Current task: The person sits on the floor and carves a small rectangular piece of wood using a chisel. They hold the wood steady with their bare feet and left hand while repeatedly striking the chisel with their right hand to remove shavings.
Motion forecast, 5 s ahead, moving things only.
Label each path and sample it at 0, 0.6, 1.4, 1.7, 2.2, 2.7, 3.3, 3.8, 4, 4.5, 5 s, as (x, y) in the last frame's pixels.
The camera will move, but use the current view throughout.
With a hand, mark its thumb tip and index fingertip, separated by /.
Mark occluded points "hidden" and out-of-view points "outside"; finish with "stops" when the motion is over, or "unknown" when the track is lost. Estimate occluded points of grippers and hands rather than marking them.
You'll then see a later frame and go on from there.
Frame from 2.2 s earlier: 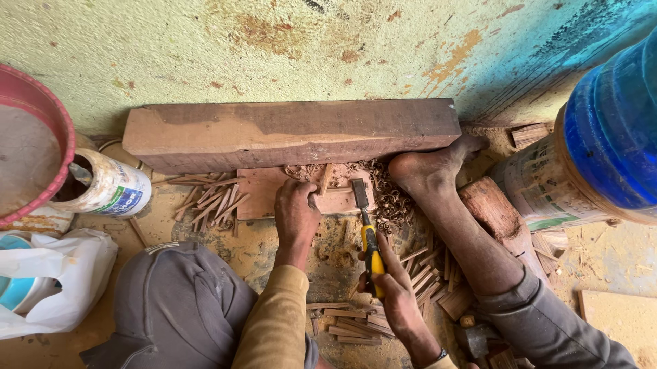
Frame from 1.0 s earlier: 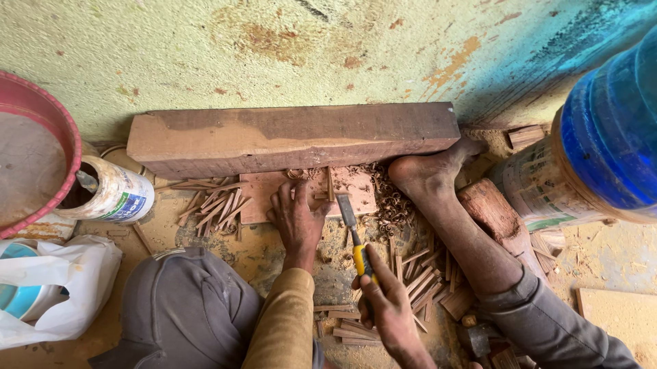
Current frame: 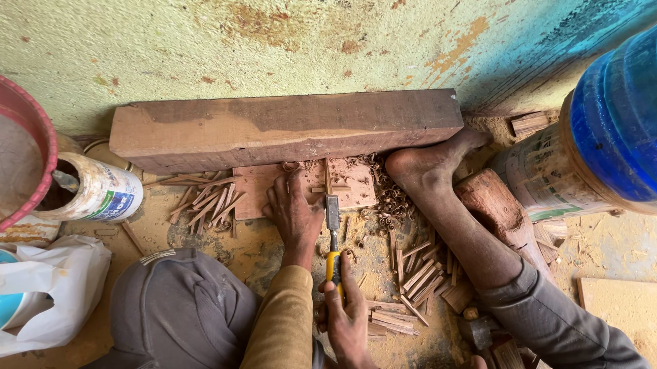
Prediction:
chisel with yellow and black handle: (334, 254) (334, 253) (333, 220) (343, 242) (339, 238) (335, 220) (359, 225) (370, 235) (371, 234) (358, 239) (348, 244)
small rectangular wooden stick: (328, 176) (328, 176) (328, 176) (328, 176) (328, 176) (328, 176) (328, 176) (304, 172) (308, 172) (324, 175) (324, 175)
left hand: (323, 202)/(298, 170) (321, 200)/(295, 168) (317, 205)/(294, 174) (324, 199)/(284, 164) (325, 201)/(292, 168) (326, 196)/(285, 164) (326, 200)/(297, 165) (294, 186)/(292, 174) (294, 185)/(291, 176) (325, 200)/(300, 176) (323, 202)/(295, 168)
right hand: (328, 286)/(347, 257) (329, 277)/(345, 252) (336, 247)/(345, 221) (345, 268)/(357, 242) (344, 262)/(352, 238) (339, 242)/(346, 220) (367, 250)/(372, 227) (374, 259)/(382, 234) (375, 259)/(384, 233) (362, 264)/(369, 236) (351, 264)/(361, 242)

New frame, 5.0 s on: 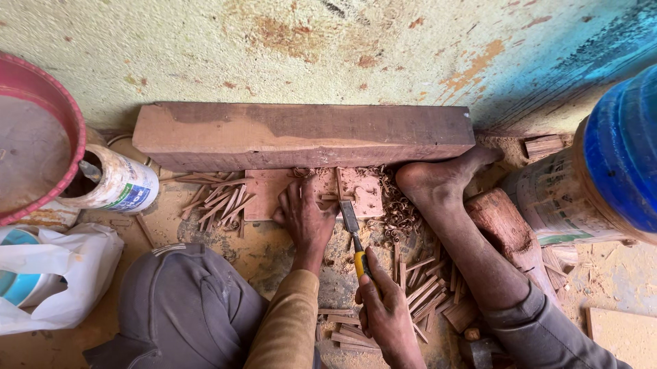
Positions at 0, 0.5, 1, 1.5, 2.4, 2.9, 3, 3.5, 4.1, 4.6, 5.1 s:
chisel with yellow and black handle: (359, 254) (353, 249) (350, 223) (351, 206) (380, 253) (375, 254) (376, 254) (374, 256) (359, 277) (363, 257) (368, 256)
left hand: (336, 210)/(311, 175) (336, 210)/(311, 174) (344, 200)/(308, 174) (342, 196)/(308, 167) (345, 204)/(328, 191) (333, 208)/(324, 186) (330, 211)/(327, 192) (334, 210)/(326, 194) (337, 200)/(328, 196) (342, 197)/(331, 195) (341, 203)/(326, 186)
right hand: (361, 275)/(372, 253) (356, 271)/(364, 246) (355, 243)/(357, 225) (358, 224)/(355, 212) (385, 277)/(392, 252) (378, 279)/(389, 249) (379, 278)/(391, 252) (375, 282)/(391, 256) (361, 307)/(367, 276) (364, 283)/(376, 256) (371, 281)/(382, 256)

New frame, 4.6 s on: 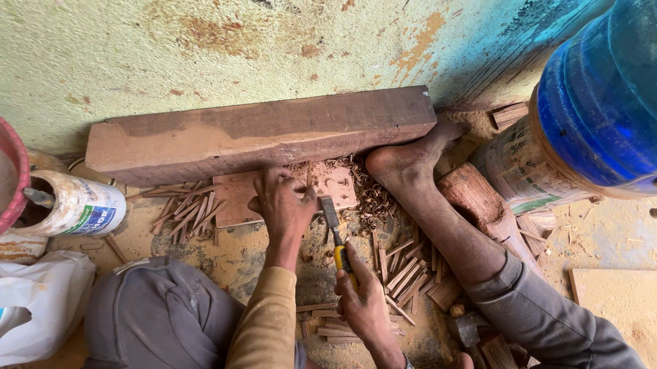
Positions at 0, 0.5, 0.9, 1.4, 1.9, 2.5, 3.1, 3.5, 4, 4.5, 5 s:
chisel with yellow and black handle: (340, 249) (345, 248) (351, 248) (349, 248) (344, 249) (332, 245) (322, 220) (326, 209) (336, 212) (338, 244) (334, 235)
left hand: (314, 192)/(303, 192) (314, 199)/(296, 183) (294, 206)/(295, 190) (296, 213)/(295, 189) (318, 202)/(291, 178) (316, 205)/(286, 172) (317, 204)/(285, 172) (321, 194)/(283, 170) (320, 202)/(291, 173) (320, 202)/(287, 172) (326, 198)/(287, 169)
right hand: (342, 275)/(353, 247) (348, 273)/(359, 246) (351, 269)/(367, 244) (352, 273)/(366, 246) (347, 275)/(359, 244) (340, 266)/(340, 244) (329, 241)/(333, 221) (331, 225)/(336, 206) (339, 228)/(340, 207) (342, 267)/(347, 238) (336, 252)/(341, 224)

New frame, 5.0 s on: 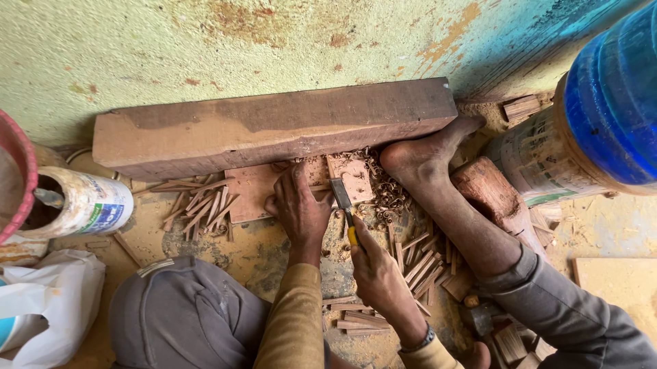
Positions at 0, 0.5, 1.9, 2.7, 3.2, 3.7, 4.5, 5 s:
chisel with yellow and black handle: (352, 229) (345, 215) (345, 214) (394, 229) (389, 229) (383, 228) (364, 236) (352, 246)
small rectangular wooden stick: (332, 169) (332, 169) (332, 169) (336, 174) (324, 172) (326, 182) (318, 171) (318, 171)
left hand: (338, 191)/(299, 162) (339, 182)/(295, 158) (345, 178)/(296, 155) (328, 177)/(324, 164) (303, 165)/(305, 165) (305, 166)/(304, 164) (302, 189)/(293, 164) (324, 199)/(296, 171)
right hand: (355, 246)/(358, 217) (351, 235)/(350, 206) (350, 225)/(348, 202) (399, 247)/(401, 219) (394, 242)/(399, 222) (386, 243)/(390, 220) (367, 262)/(371, 226) (356, 275)/(362, 237)

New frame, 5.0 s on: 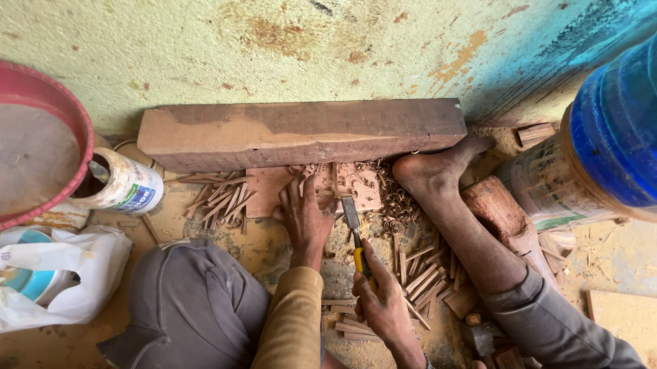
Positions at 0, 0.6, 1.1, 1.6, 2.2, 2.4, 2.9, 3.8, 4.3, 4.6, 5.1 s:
chisel with yellow and black handle: (359, 250) (348, 244) (346, 239) (341, 232) (341, 225) (342, 235) (341, 219) (391, 231) (383, 236) (379, 237) (359, 241)
left hand: (338, 205)/(313, 176) (337, 206)/(303, 168) (336, 203)/(302, 164) (338, 203)/(299, 168) (331, 200)/(299, 162) (333, 201)/(298, 167) (337, 200)/(298, 166) (334, 197)/(322, 173) (328, 203)/(334, 187) (329, 211)/(338, 191) (341, 204)/(315, 171)
right hand: (360, 278)/(370, 243) (349, 266)/(356, 234) (344, 259)/(354, 233) (340, 249)/(349, 222) (342, 241)/(346, 214) (341, 243)/(346, 216) (338, 231)/(345, 202) (388, 242)/(399, 217) (380, 249)/(391, 222) (376, 249)/(387, 223) (358, 263)/(367, 230)

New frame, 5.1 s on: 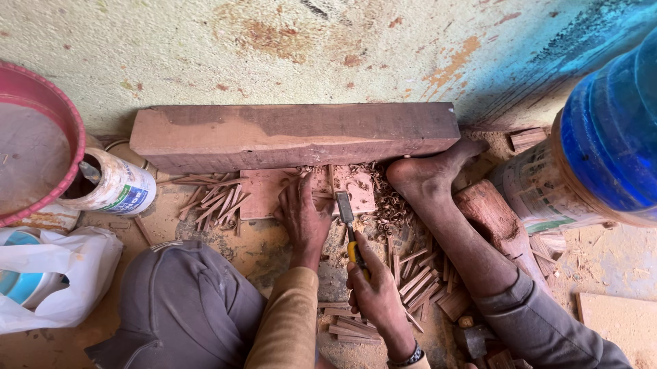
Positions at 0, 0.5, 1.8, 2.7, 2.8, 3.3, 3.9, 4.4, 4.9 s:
chisel with yellow and black handle: (353, 244) (334, 211) (342, 240) (341, 227) (341, 206) (341, 225) (344, 211) (366, 240) (363, 239)
left hand: (336, 206)/(310, 173) (332, 200)/(302, 170) (329, 211)/(304, 176) (330, 201)/(298, 173) (328, 207)/(297, 176) (334, 201)/(296, 173) (333, 203)/(293, 168) (327, 199)/(322, 196) (330, 201)/(318, 182)
right hand: (352, 265)/(362, 232) (335, 229)/(339, 203) (342, 260)/(350, 232) (344, 240)/(345, 217) (344, 227)/(347, 203) (339, 239)/(345, 212) (350, 221)/(356, 196) (364, 254)/(373, 229) (362, 254)/(370, 225)

